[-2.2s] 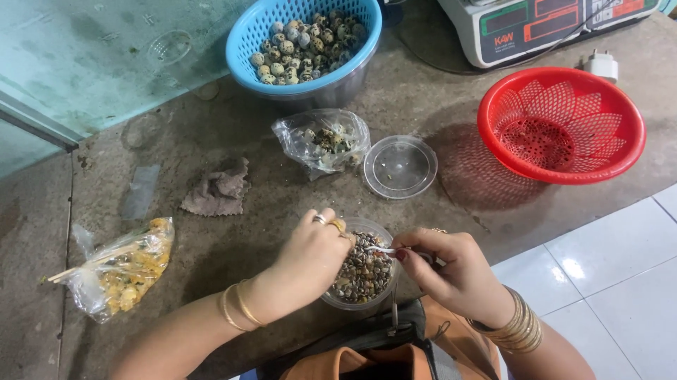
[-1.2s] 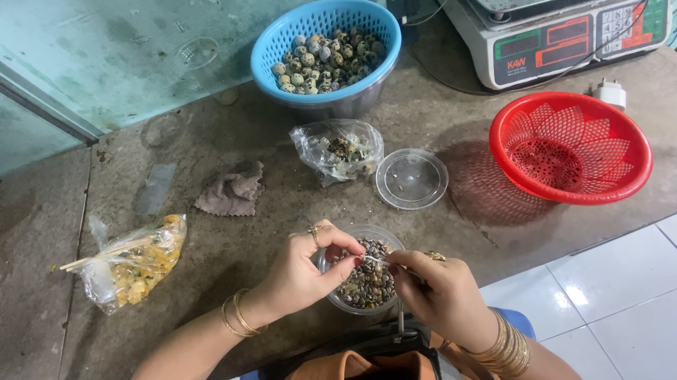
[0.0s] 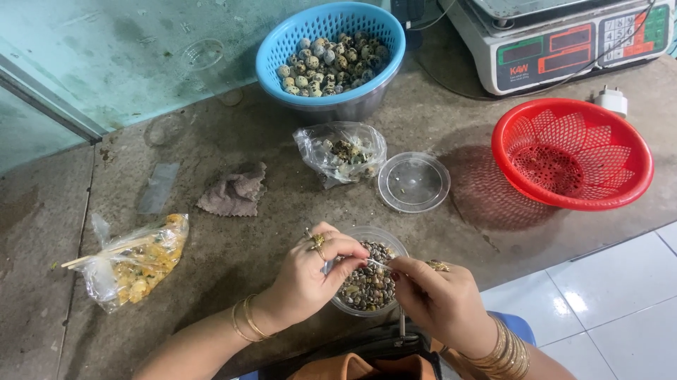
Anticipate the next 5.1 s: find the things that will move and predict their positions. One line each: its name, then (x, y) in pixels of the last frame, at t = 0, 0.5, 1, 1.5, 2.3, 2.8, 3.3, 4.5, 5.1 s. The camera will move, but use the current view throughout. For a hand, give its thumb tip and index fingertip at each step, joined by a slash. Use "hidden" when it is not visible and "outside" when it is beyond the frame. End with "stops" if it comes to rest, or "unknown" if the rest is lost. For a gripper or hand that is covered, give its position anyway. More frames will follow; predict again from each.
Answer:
small white pick: (381, 265) (377, 270) (377, 274) (376, 279) (386, 279) (398, 286) (412, 293) (394, 259) (385, 259)
tiny snail shell: (367, 260) (366, 264) (365, 269) (364, 273) (361, 260) hidden hidden hidden hidden
left hand: (363, 263)/(363, 252) (364, 267)/(365, 262) (365, 272)/(375, 262) (361, 279)/(356, 249) (358, 264)/(349, 227) (349, 149)/(352, 148) (361, 231)/(363, 235) (365, 255)/(364, 252) (369, 258)/(366, 254)
right hand: (404, 275)/(393, 267) (394, 279)/(387, 272) (394, 284)/(386, 275) (390, 281)/(382, 298) (399, 283)/(389, 300) outside (430, 289)/(421, 295) (411, 269)/(402, 265) (407, 268)/(395, 265)

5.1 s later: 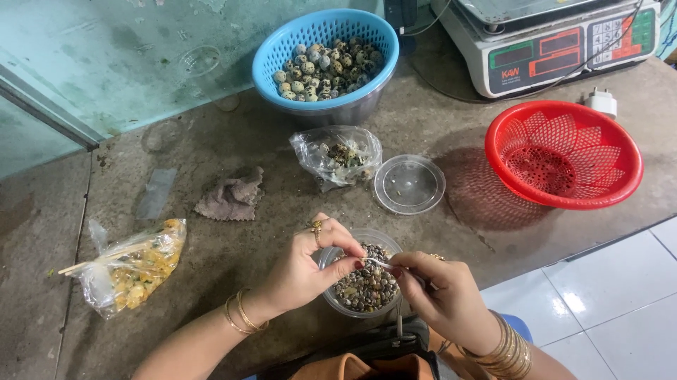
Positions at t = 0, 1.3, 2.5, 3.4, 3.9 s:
small white pick: (380, 264) (380, 274) (384, 276) (379, 279) (385, 273)
tiny snail shell: (363, 260) (366, 270) stops
left hand: (363, 264)/(360, 260) (363, 274)/(363, 270) stops
right hand: (401, 273)/(390, 270) (392, 275)/(386, 290) (401, 284)/(392, 277) (400, 287)/(391, 276) (407, 281)/(400, 274)

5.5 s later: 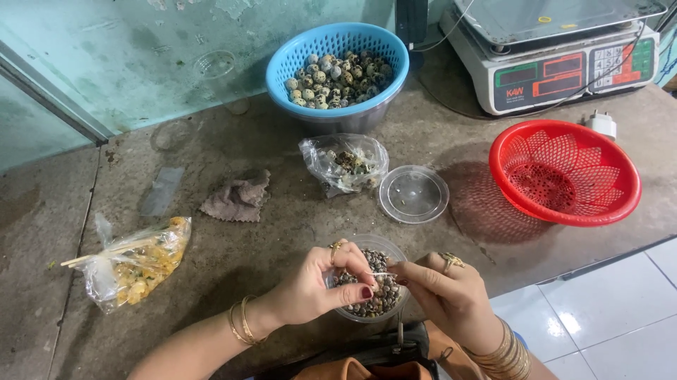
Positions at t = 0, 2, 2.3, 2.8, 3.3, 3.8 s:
small white pick: (383, 274) (401, 279) (393, 279) (390, 281) stops
left hand: (372, 294)/(372, 289) (306, 357)/(315, 360) (361, 281)/(366, 277) (366, 275)/(367, 271) (369, 277)/(371, 271) (373, 279)/(373, 274)
right hand: (406, 278)/(395, 265) (422, 284)/(411, 277) (414, 291)/(405, 282) (407, 290)/(399, 282) (406, 294)/(397, 283) (402, 294)/(391, 295)

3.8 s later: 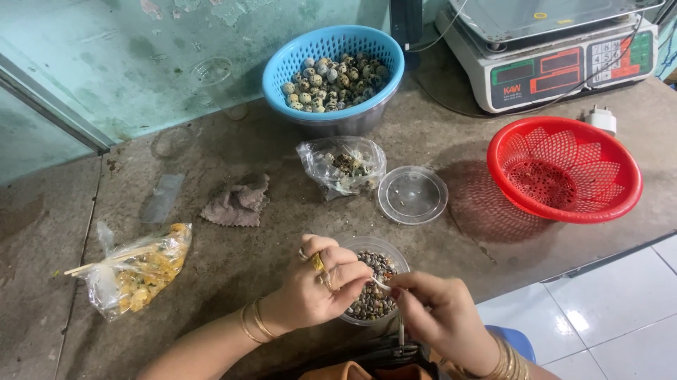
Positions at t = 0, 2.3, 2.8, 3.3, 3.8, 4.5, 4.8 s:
small white pick: (382, 285) (395, 290) (382, 277) (380, 282) (380, 287) (380, 283) (380, 276)
left hand: (366, 279)/(367, 274) (346, 331)/(339, 336) (361, 274)/(362, 270) (363, 277)/(364, 271) stops
right hand: (397, 294)/(387, 295) (413, 298)/(404, 293) (403, 290)/(393, 283) (399, 293)/(388, 282) (393, 290)/(383, 297) (393, 285)/(380, 294) (400, 285)/(389, 279)

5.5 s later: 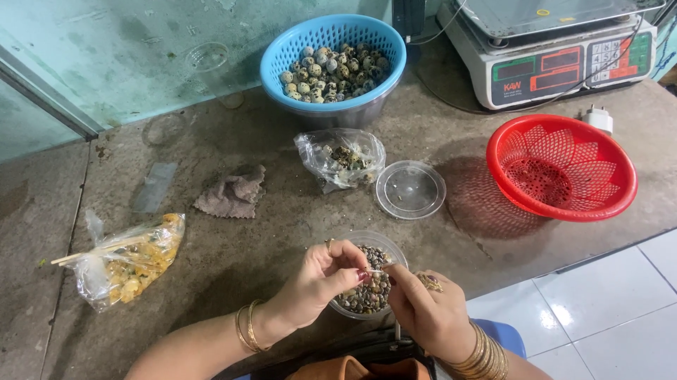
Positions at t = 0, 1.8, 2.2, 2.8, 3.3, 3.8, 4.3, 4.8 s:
small white pick: (377, 271) hidden hidden (405, 283) (395, 272) (396, 271) (396, 266) (385, 269)
left hand: (363, 274)/(366, 272) outside/(390, 357) (336, 346)/(362, 343) (333, 155)/(344, 143) (359, 274)/(367, 270) (356, 267)/(354, 282) (367, 265)/(366, 260) (368, 263)/(368, 257)
right hand: (399, 280)/(390, 267) (442, 321)/(446, 305) (455, 351)/(446, 367) (430, 276)/(414, 274) (421, 276)/(410, 271) (420, 276)/(409, 270) (418, 280)/(404, 273) (406, 281)/(392, 279)

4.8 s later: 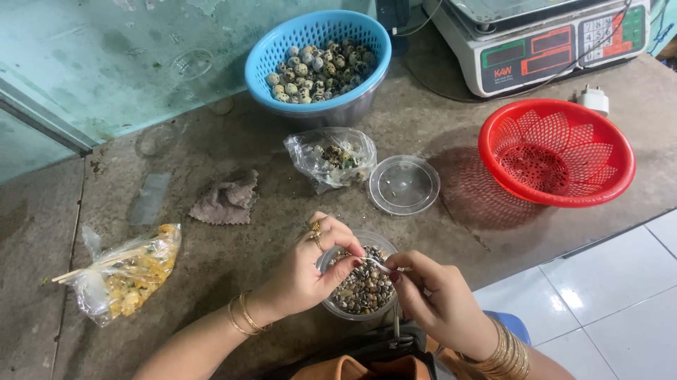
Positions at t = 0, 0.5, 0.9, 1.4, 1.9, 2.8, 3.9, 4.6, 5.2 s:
small white pick: (379, 265) (377, 269) (379, 272) (384, 274) (391, 277) (405, 285) (392, 269) (382, 272) (383, 271)
left hand: (358, 261)/(359, 255) (363, 269)/(362, 261) (363, 269)/(366, 269) (364, 273)/(366, 271) (337, 170)/(338, 168) (347, 253)/(352, 263) (369, 268)/(372, 262) (364, 270)/(366, 266) (362, 270)/(362, 265)
right hand: (401, 276)/(386, 275) (396, 282)/(386, 272) (393, 275)/(380, 281) (398, 276)/(384, 281) (425, 339)/(419, 341) (424, 282)/(411, 278) (413, 277)/(403, 272) (405, 279)/(393, 274) (403, 281)/(392, 273)

